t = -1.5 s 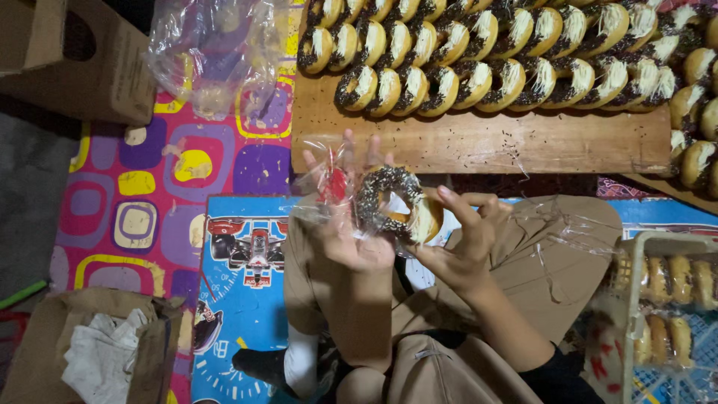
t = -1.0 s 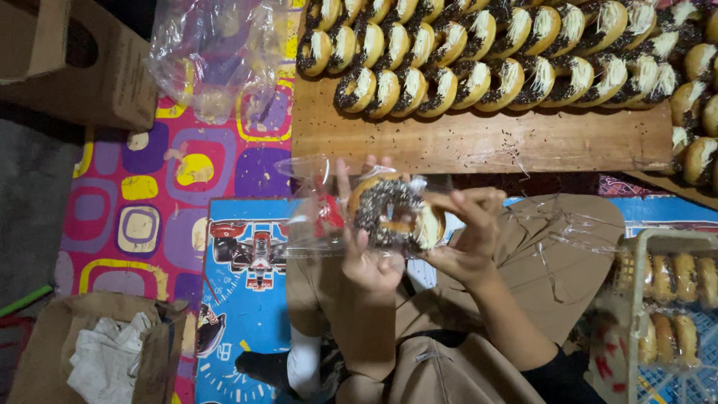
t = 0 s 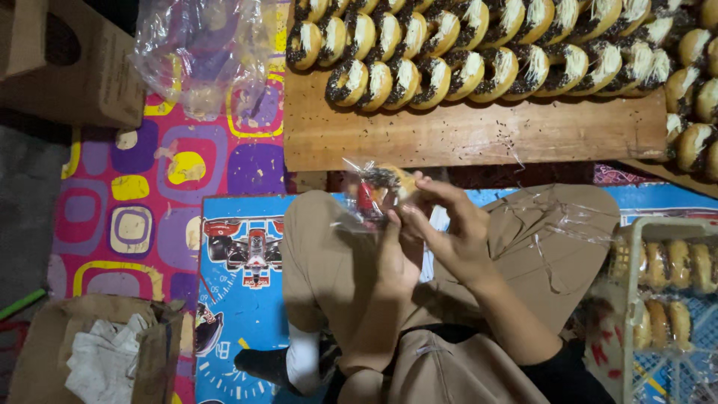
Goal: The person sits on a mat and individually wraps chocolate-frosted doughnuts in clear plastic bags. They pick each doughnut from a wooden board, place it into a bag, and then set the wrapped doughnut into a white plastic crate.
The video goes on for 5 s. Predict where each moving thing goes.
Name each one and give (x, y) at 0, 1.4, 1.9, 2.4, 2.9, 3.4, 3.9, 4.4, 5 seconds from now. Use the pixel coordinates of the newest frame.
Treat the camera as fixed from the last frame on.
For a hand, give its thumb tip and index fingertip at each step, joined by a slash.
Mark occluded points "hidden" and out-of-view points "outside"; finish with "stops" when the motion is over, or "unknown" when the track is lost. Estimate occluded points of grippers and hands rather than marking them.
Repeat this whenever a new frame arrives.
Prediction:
chocolate and cheese doughnut: (386, 195) (419, 209) (349, 242) (353, 206) (359, 190) stops
chocolate and cheese doughnut: (347, 83) (347, 83) (347, 83) (347, 83) (347, 83) (347, 83) (347, 83) (336, 104) (346, 188)
clear plastic bag with red logo: (379, 198) (417, 213) (349, 241) (353, 210) (360, 193) stops
clear plastic bag with red logo: hidden hidden hidden hidden (409, 219) (427, 225) (363, 174) (278, 199) (345, 188)
left hand: (383, 213)/(391, 194) (405, 234)/(412, 220) (318, 203)/(322, 204) (331, 219)/(327, 224) (376, 210)/(363, 197) (433, 208)/(437, 208) (335, 199)/(319, 159) (252, 193)/(262, 179) (327, 188)/(336, 148)
right hand: (414, 203)/(431, 166) (442, 234)/(431, 220) (366, 215)/(370, 207) (410, 207)/(418, 208) (421, 206)/(423, 200) (444, 246)/(438, 235) (374, 202)/(365, 166) (335, 129)/(347, 66) (365, 219)/(384, 148)

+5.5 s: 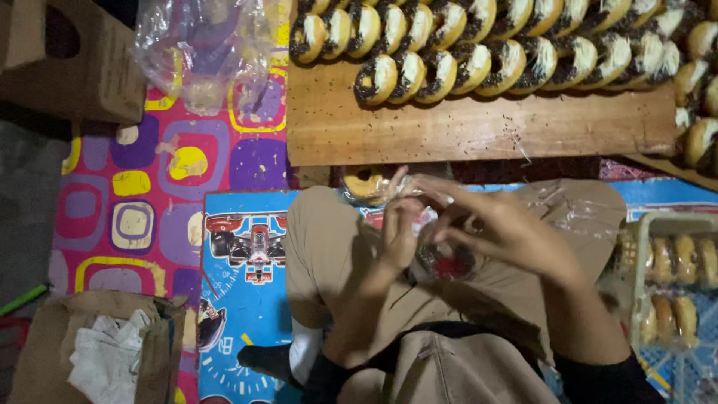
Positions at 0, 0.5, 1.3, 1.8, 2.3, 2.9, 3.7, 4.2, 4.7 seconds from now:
chocolate and cheese doughnut: (363, 182) (363, 182) (363, 182) (363, 196) (363, 210) (343, 290) outside (715, 330) (715, 330)
chocolate and cheese doughnut: (445, 254) (447, 208) (334, 231) (362, 200) (369, 226) (352, 310) (695, 327) stops
clear plastic bag with red logo: (365, 185) (365, 185) (365, 185) (364, 198) (364, 210) (343, 290) outside (715, 330) (715, 330)
clear plastic bag with red logo: (442, 247) (444, 211) (335, 233) (362, 202) (370, 227) (352, 310) (696, 327) stops
stack of wrapped doughnuts: (366, 199) (366, 199) (366, 199) (363, 197) (360, 195) (333, 263) outside outside outside
left hand: (413, 196)/(422, 202) (429, 231)/(425, 228) (313, 241)/(308, 245) (350, 188)/(338, 179) (365, 223)/(358, 210) (364, 335)/(351, 286) (474, 322)/(485, 265) (407, 263)/(398, 252) (418, 222)/(400, 220)
right hand: (446, 236)/(425, 181) (443, 249)/(440, 235) (361, 223)/(366, 239) (371, 186)/(384, 176) (373, 224)/(385, 201) (359, 322)/(333, 284) (684, 320)/outside (503, 229)/(496, 226) (429, 211)/(432, 209)

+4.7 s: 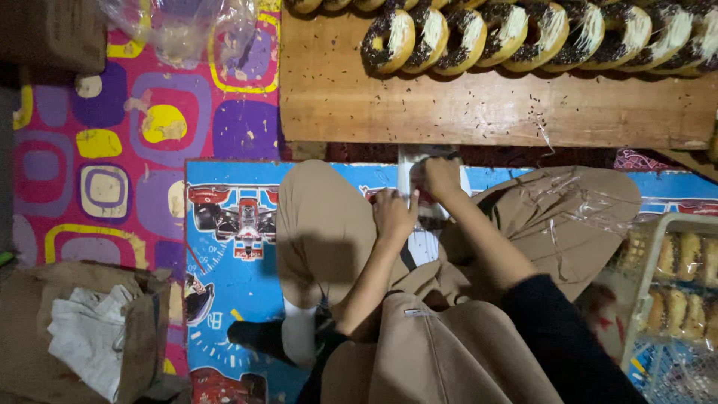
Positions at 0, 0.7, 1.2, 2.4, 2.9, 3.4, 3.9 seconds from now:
chocolate and cheese doughnut: (388, 42) (388, 42) (383, 111) (524, 229) (455, 246) (453, 243) (397, 275)
clear plastic bag with red logo: (422, 180) (362, 168) (317, 147) (522, 240) (463, 256) (460, 250) (415, 280)
left hand: (415, 195)/(396, 192) (324, 139)/(340, 128) (291, 149)/(302, 132) (491, 249)/(488, 242) (452, 280)/(459, 264) (445, 277)/(450, 269) (372, 277)/(373, 275)
right hand: (426, 181)/(430, 180) (383, 207)/(370, 160) (378, 140)/(404, 59) (537, 249)/(539, 220) (477, 266)/(472, 263) (459, 279)/(460, 270) (553, 206)/(551, 183)

